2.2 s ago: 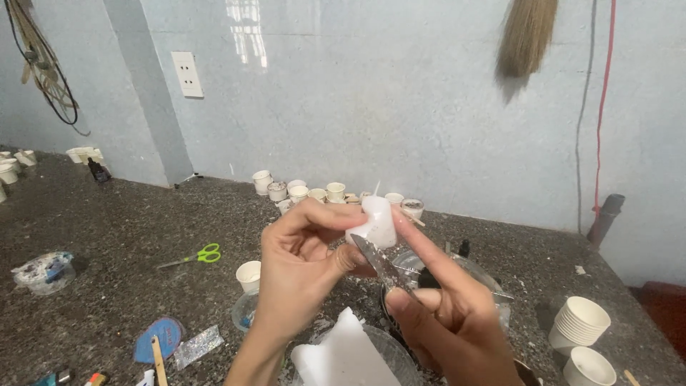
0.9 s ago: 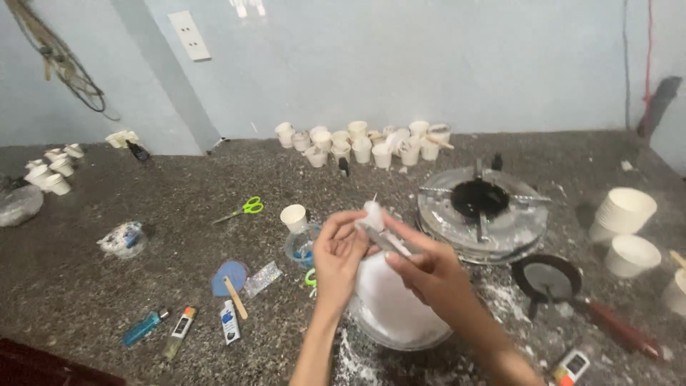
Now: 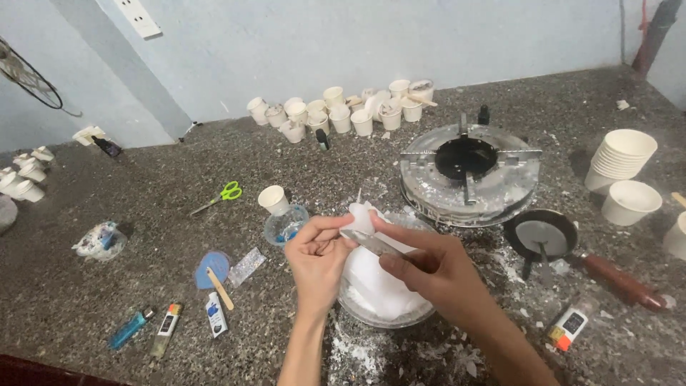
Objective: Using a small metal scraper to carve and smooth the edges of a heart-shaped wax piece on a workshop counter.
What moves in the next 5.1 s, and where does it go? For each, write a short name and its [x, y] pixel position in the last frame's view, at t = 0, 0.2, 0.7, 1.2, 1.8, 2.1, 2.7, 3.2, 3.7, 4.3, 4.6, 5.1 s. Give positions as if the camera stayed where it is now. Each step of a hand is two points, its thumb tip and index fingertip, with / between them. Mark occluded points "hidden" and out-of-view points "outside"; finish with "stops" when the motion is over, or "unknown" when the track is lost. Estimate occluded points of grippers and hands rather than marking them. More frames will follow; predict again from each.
white heart-shaped wax candle: [359, 220] [357, 221] [357, 223] [351, 232] [350, 232] [353, 236] [353, 240] [354, 242] [359, 234] stops
small metal knife with orange handle: [382, 249] [380, 250] [383, 251] [378, 262] [380, 261] [380, 263] [379, 265] [378, 264] [381, 256] [384, 252] [383, 249] [389, 243]
left hand: [357, 235]/[349, 221] [357, 237]/[348, 221] [352, 237]/[350, 218] [350, 238]/[346, 220] [343, 237]/[349, 220] [345, 245]/[354, 225] [346, 249]/[360, 228] [350, 250]/[361, 232] [358, 258]/[366, 223] [353, 251]/[364, 232] [358, 247]/[366, 227] [355, 242]/[367, 218]
right hand: [383, 261]/[370, 222] [383, 262]/[371, 225] [382, 261]/[371, 202] [379, 273]/[364, 211] [379, 272]/[365, 212] [381, 273]/[364, 217] [376, 273]/[360, 226] [375, 273]/[360, 226] [380, 265]/[369, 220] [377, 265]/[365, 226] [377, 263]/[364, 224] [387, 253]/[375, 204]

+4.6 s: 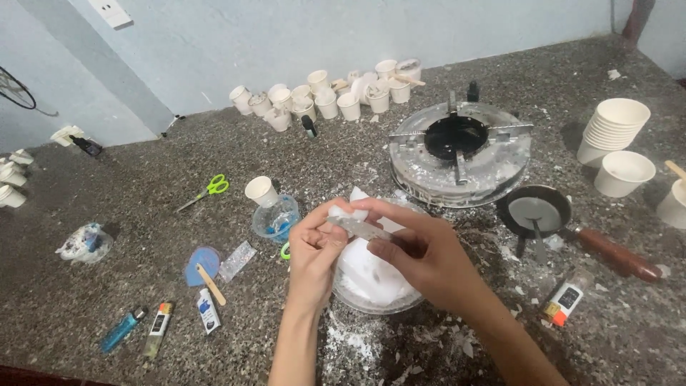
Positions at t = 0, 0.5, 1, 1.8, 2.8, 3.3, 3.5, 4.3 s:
small metal knife with orange handle: [373, 232] [378, 225] [370, 238] [376, 232] [374, 229] [373, 232] [371, 233] [392, 200]
left hand: [346, 231]/[355, 210] [342, 226]/[355, 201] [328, 223]/[343, 203] [330, 221]/[348, 204] [330, 221]/[340, 197] [336, 221]/[350, 203] [336, 219]/[348, 202] [329, 209]/[345, 189]
right hand: [366, 246]/[352, 207] [376, 235]/[362, 186] [369, 250]/[352, 200] [373, 243]/[357, 196] [372, 241]/[360, 190] [370, 244]/[354, 193] [368, 243]/[354, 191] [393, 213]/[385, 171]

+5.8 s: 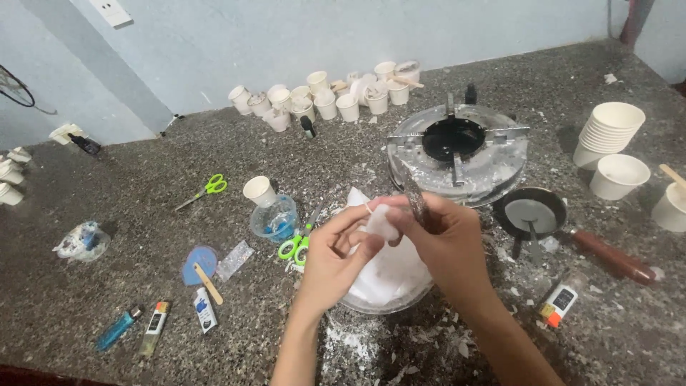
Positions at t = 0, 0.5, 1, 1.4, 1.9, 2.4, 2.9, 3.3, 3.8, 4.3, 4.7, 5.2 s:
white heart-shaped wax candle: [379, 223] [362, 214] [366, 214] [360, 206] [346, 210] [338, 202] [334, 196] [329, 203] [332, 204] [323, 199] [327, 197] [326, 209]
small metal knife with orange handle: [419, 207] [404, 215] [410, 211] [410, 199] [374, 217] [365, 223] [362, 223] [360, 224] [404, 194] [399, 173] [378, 215] [372, 231]
left hand: [388, 239]/[383, 200] [374, 236]/[350, 197] [372, 229]/[355, 196] [354, 218]/[345, 201] [344, 217]/[348, 202] [334, 216]/[343, 193] [328, 206]/[342, 181] [331, 214]/[348, 186] [337, 211]/[328, 197] [341, 207]/[319, 192] [344, 210]/[329, 188] [339, 218]/[331, 199]
right hand: [390, 214]/[395, 203] [376, 232]/[376, 212] [385, 217]/[379, 208] [408, 196]/[370, 222] [372, 226]/[364, 187] [366, 238]/[357, 190] [363, 239]/[351, 205] [360, 240]/[349, 207] [398, 159]/[368, 150] [390, 184]/[383, 178] [370, 229]/[362, 258] [390, 213]/[370, 206]

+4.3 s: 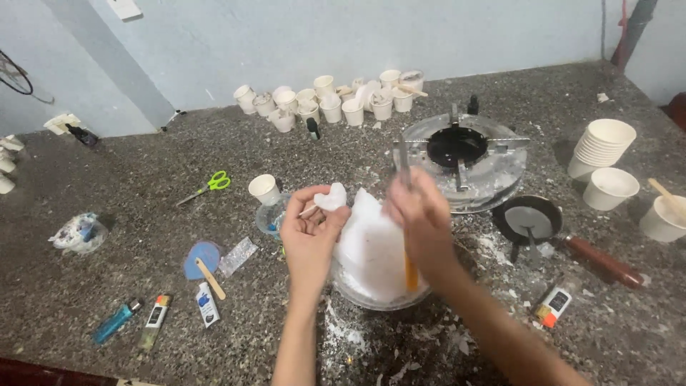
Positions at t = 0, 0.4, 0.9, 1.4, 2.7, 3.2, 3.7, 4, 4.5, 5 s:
white heart-shaped wax candle: [331, 198] [335, 197] [336, 208] [345, 212] [355, 217] [358, 220] [358, 220] [359, 220] [358, 219] [345, 213]
small metal knife with orange handle: [405, 177] [384, 216] [378, 231] [391, 211] [378, 238] [375, 239] [374, 237] [374, 237] [378, 234] [379, 221]
left hand: [348, 207]/[327, 192] [352, 210]/[338, 189] [349, 217]/[340, 199] [366, 228]/[345, 203] [362, 239]/[361, 212] [358, 241]/[360, 216] [356, 244]/[359, 220] [358, 244]/[361, 221] [359, 246]/[363, 220] [348, 228]/[348, 214]
right hand: [397, 187]/[390, 181] [376, 230]/[367, 257] [397, 214]/[376, 207] [406, 215]/[378, 201] [377, 247]/[364, 207] [377, 248]/[365, 210] [376, 248]/[366, 210] [377, 249]/[365, 212] [379, 247]/[367, 214] [382, 234]/[371, 195]

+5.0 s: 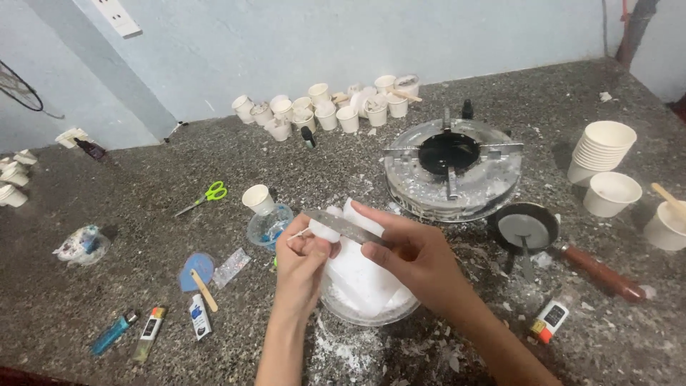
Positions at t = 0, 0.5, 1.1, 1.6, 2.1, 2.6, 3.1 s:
small metal knife with orange handle: [360, 235] [390, 196] [409, 214] [359, 238] [350, 247] [352, 237] [353, 244]
left hand: [327, 243]/[331, 227] [348, 236]/[326, 215] [340, 231]/[324, 216] [328, 238]/[316, 226] [334, 241]/[314, 190] [343, 237]/[329, 196] [336, 239]/[324, 197]
right hand: [361, 249]/[353, 208] [391, 219]/[371, 195] [417, 201]/[381, 188] [366, 251]/[352, 209] [353, 259]/[340, 229] [359, 254]/[348, 215] [353, 260]/[340, 226]

